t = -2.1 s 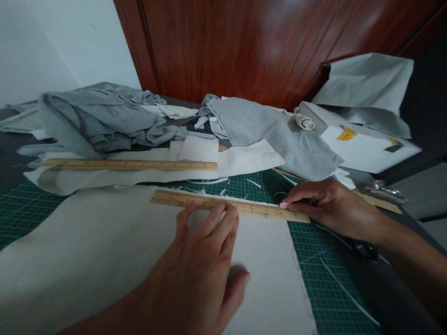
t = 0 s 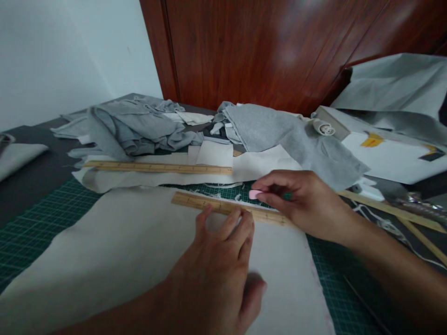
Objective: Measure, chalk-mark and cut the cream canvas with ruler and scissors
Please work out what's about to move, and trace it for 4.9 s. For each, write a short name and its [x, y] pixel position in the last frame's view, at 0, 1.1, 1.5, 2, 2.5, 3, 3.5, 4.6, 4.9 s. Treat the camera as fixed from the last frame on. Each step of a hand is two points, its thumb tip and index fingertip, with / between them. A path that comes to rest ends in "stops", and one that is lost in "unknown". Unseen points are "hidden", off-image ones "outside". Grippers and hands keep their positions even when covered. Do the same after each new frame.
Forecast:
pink tailor's chalk: [254, 195] [205, 190] [211, 193] [208, 195] [229, 199] [260, 205] [292, 211] hidden hidden
short wooden ruler: [241, 210] [232, 211] [233, 211] [233, 212] [233, 210] [238, 209] [247, 212] [250, 256] [266, 299]
left hand: [260, 279]/[257, 235] [267, 285]/[257, 227] [265, 286]/[256, 231] [267, 288]/[257, 232] [266, 286]/[257, 231] [265, 284]/[258, 234] [265, 278]/[257, 232] [249, 246]/[253, 223] [237, 230]/[242, 230]
right hand: [255, 193]/[251, 196] [212, 187]/[206, 194] [215, 190]/[212, 197] [212, 193]/[208, 199] [233, 199]/[230, 207] [265, 205]/[259, 213] [296, 212]/[290, 217] [368, 249]/[366, 249] [369, 239]/[368, 242]

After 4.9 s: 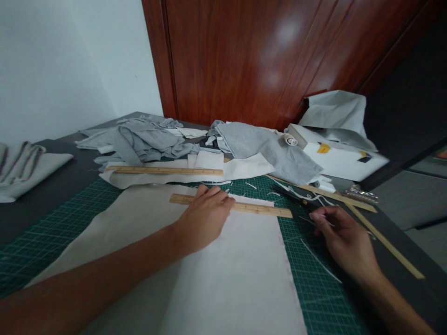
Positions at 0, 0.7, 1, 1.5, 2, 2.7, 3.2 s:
short wooden ruler: [232, 206] [224, 236] [224, 236] [224, 236] [224, 236] [224, 236] [221, 227]
large cream canvas piece: [187, 262] [182, 266] [182, 266] [184, 262] [187, 244] [187, 243] [183, 245]
left hand: [226, 211]/[230, 213] [182, 186]/[181, 177] [185, 186]/[187, 178] [187, 191]/[189, 182] [189, 177]/[189, 169] [167, 179]/[167, 171] [184, 210]/[181, 212]
right hand: [312, 212]/[315, 215] [269, 199]/[274, 201] [265, 201]/[271, 204] [267, 203]/[271, 204] [269, 193]/[273, 194] [269, 192]/[274, 195] [277, 207]/[277, 203]

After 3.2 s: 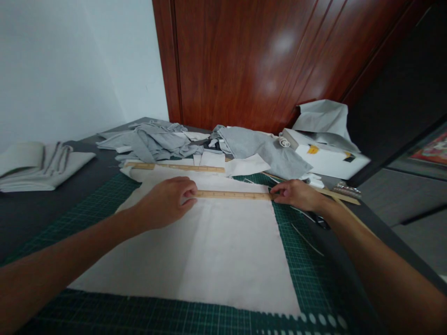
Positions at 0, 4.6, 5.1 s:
short wooden ruler: [227, 195] [203, 328] [203, 328]
left hand: [193, 198]/[191, 200] [164, 166]/[160, 164] [164, 165]/[162, 163]
right hand: [272, 199]/[272, 195] [269, 182]/[272, 185] [265, 183]/[267, 185]

